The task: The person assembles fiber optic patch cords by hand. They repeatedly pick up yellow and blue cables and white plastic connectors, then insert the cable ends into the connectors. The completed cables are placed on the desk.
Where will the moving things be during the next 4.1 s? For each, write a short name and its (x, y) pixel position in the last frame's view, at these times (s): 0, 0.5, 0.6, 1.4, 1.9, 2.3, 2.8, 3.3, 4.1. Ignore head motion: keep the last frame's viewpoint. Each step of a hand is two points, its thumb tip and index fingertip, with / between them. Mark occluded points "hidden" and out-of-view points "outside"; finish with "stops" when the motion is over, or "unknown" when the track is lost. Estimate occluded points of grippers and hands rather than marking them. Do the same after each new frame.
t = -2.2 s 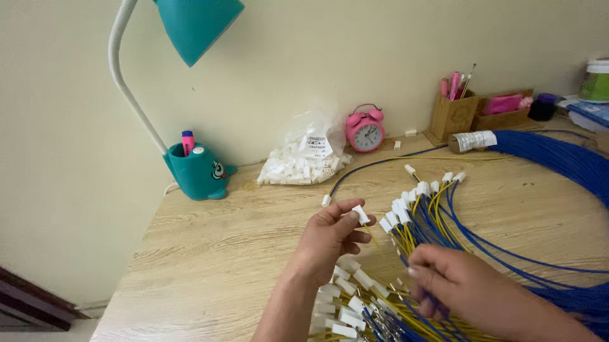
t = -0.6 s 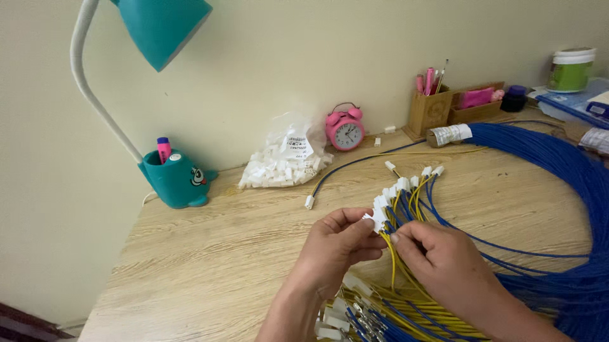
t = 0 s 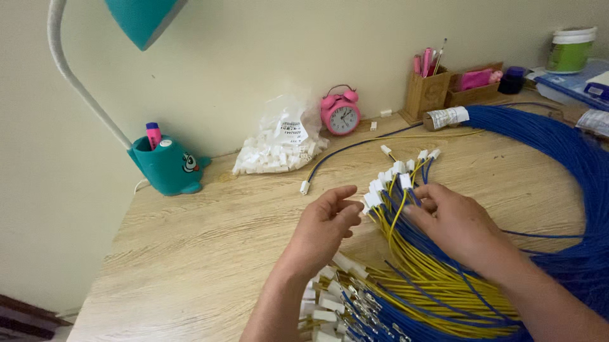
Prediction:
yellow cable with white connector: hidden hidden hidden (375, 243) (380, 231) (380, 233) (382, 239) (381, 240) (395, 219)
blue cable with metal terminal: hidden hidden hidden (385, 230) (384, 229) (388, 221) (383, 227) (383, 227) (405, 202)
left hand: (359, 208)/(358, 191) (368, 231)/(380, 224) (360, 227)/(373, 223) (341, 221)/(347, 218) (348, 212)/(348, 204) (349, 213)/(348, 200) (350, 205)/(354, 218) (360, 207)/(359, 214) (367, 210)/(360, 195)
right hand: (408, 211)/(412, 199) (388, 273)/(391, 268) (387, 274)/(405, 274) (389, 236)/(393, 246) (388, 235)/(388, 241) (394, 224)/(393, 233) (390, 233)/(389, 235) (390, 234)/(393, 235) (406, 211)/(402, 195)

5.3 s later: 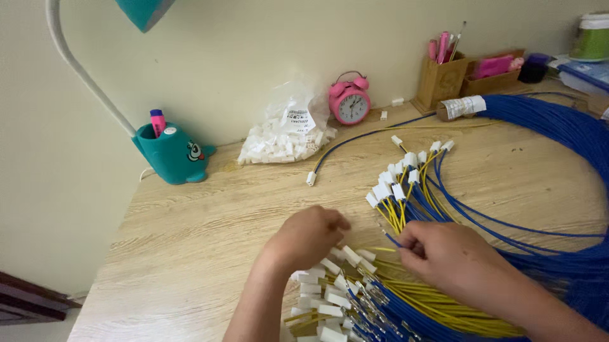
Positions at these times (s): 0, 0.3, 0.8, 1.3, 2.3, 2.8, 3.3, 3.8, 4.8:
yellow cable with white connector: (379, 249) (374, 238) (372, 211) (371, 211) (387, 228) (397, 236) (400, 242) (430, 201) hidden
blue cable with metal terminal: (396, 242) (411, 229) (415, 213) (408, 227) (395, 216) (394, 216) (395, 212) hidden hidden
yellow cable with white connector: hidden hidden hidden hidden hidden hidden hidden (392, 261) (394, 245)
left hand: (337, 233)/(347, 231) (342, 241)/(355, 234) (340, 206)/(338, 195) (333, 188)/(338, 185) (361, 195)/(359, 198) (378, 204)/(367, 199) (380, 204)/(369, 196) (369, 260)/(371, 247) (373, 228)/(383, 229)
right hand: (404, 254)/(406, 254) (411, 241)/(422, 247) (414, 226)/(418, 230) (407, 238)/(417, 246) (406, 223)/(406, 230) (405, 224)/(409, 235) (398, 216)/(402, 229) (438, 185)/(447, 179) (407, 294)/(394, 282)

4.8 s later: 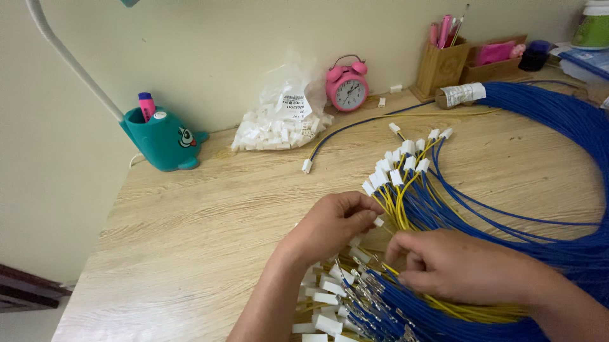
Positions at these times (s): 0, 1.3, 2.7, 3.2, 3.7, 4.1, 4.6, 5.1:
yellow cable with white connector: (392, 233) (390, 226) (385, 227) (385, 223) (381, 216) (389, 232) (380, 207) (377, 196)
blue cable with metal terminal: (395, 276) (392, 228) (388, 223) (386, 216) (380, 210) (393, 227) (381, 203) (376, 193)
yellow cable with white connector: hidden hidden hidden hidden hidden hidden (370, 230) (367, 218)
blue cable with metal terminal: hidden hidden hidden hidden hidden (382, 251) (374, 218) (375, 202)
left hand: (371, 216)/(381, 216) (369, 206)/(372, 208) (367, 206)/(371, 212) (367, 208)/(371, 206) (367, 206)/(370, 204) (363, 214)/(360, 199) (354, 234)/(358, 232) (342, 206)/(349, 201)
right hand: (404, 281)/(392, 269) (399, 232)/(409, 236) (394, 231)/(402, 233) (393, 215)/(395, 218) (384, 208)/(386, 208) (390, 268)/(403, 268) (386, 219)/(394, 229) (380, 210)/(389, 213)

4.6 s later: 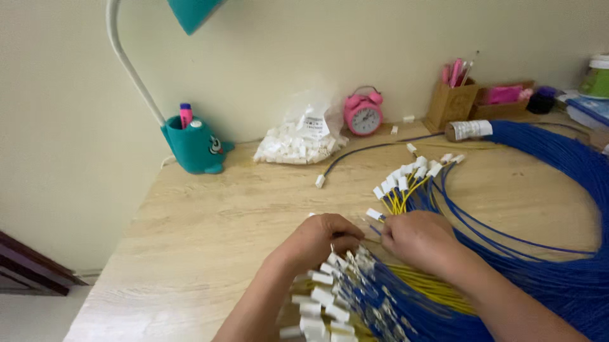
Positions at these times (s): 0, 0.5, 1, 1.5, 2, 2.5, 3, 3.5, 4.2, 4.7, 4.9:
yellow cable with white connector: (383, 221) (381, 211) (379, 207) (382, 208) (387, 212) stops
yellow cable with white connector: (373, 242) (370, 231) (366, 223) (359, 200) (362, 189) (373, 193) (375, 192) (378, 195) (387, 207) (401, 187) (402, 188)
blue cable with metal terminal: (378, 233) (380, 218) (377, 219) (381, 216) (399, 179) (382, 186) (384, 187) (385, 186) (383, 190) (414, 173) hidden
left hand: (358, 244)/(362, 243) (349, 218)/(356, 215) (348, 218)/(343, 234) (342, 175)/(342, 175) (342, 163)/(346, 164) (354, 168)/(355, 175) (351, 166)/(350, 170) (355, 166)/(353, 173) (369, 182)/(365, 180) (365, 180)/(357, 168) (363, 205)/(359, 198)
right hand: (388, 234)/(395, 245) (384, 226)/(392, 230) (392, 237)/(379, 221) (390, 228)/(381, 215) (404, 189)/(398, 179) (387, 192)/(385, 192) (391, 190)/(389, 196) (392, 194)/(393, 195) (391, 194)/(394, 202) (413, 180)/(417, 171) (410, 194)/(413, 183)

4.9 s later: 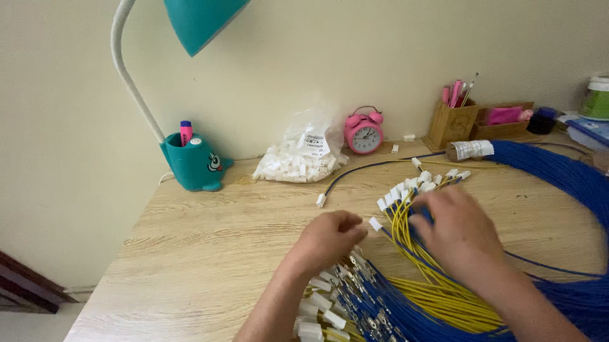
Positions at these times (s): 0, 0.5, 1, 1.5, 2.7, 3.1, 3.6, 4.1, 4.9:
yellow cable with white connector: hidden (372, 262) (388, 247) (385, 253) (400, 234) (385, 231) (384, 236) stops
blue cable with metal terminal: hidden (378, 268) (409, 197) (373, 205) (385, 206) (380, 214) (384, 219) stops
left hand: (365, 231)/(361, 223) (354, 249)/(349, 248) (366, 220)/(359, 203) (369, 219)/(366, 213) (375, 205)/(371, 204) (361, 206)/(360, 206) stops
right hand: (413, 220)/(416, 209) (382, 274)/(396, 280) (414, 207)/(409, 206) (376, 215)/(374, 216) (393, 212)/(388, 204) (389, 214)/(386, 220) (394, 216)/(399, 231) (395, 216)/(395, 226) (393, 217)/(398, 225)

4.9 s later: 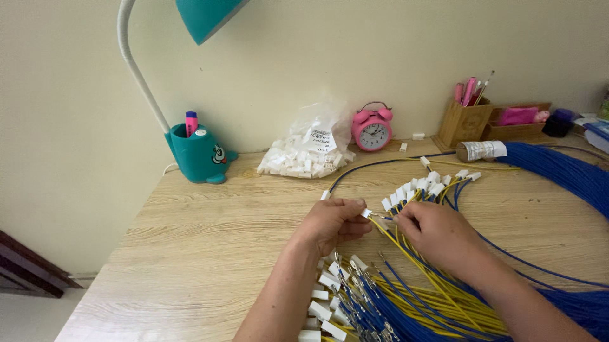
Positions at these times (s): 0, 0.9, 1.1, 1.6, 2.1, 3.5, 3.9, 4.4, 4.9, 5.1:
yellow cable with white connector: (390, 237) (378, 225) (377, 225) (404, 226) (407, 218) hidden hidden hidden hidden hidden
blue cable with metal terminal: (389, 219) (377, 216) (376, 216) (421, 209) hidden hidden hidden hidden hidden hidden
yellow cable with white connector: (379, 279) (379, 279) (379, 279) (379, 279) (379, 279) (378, 277) (385, 276) (392, 279) (392, 279) hidden
bundle of blue cables with metal terminals: (373, 306) (373, 306) (373, 306) (373, 306) (373, 306) (373, 306) (406, 328) outside outside outside
left hand: (364, 203)/(364, 206) (368, 204)/(365, 208) (367, 204)/(365, 208) (357, 199)/(354, 192) (361, 203)/(356, 196) (359, 268)/(364, 257) (356, 264)/(362, 262) (359, 235)/(360, 213) outside/(347, 335) outside/(347, 326)
right hand: (399, 217)/(404, 226) (381, 218)/(387, 224) (382, 217)/(387, 223) (412, 216)/(421, 206) (392, 265)/(402, 265) (398, 277)/(397, 278) (401, 327)/(397, 323) (421, 328)/(425, 324) outside/(397, 321) outside/(434, 276)

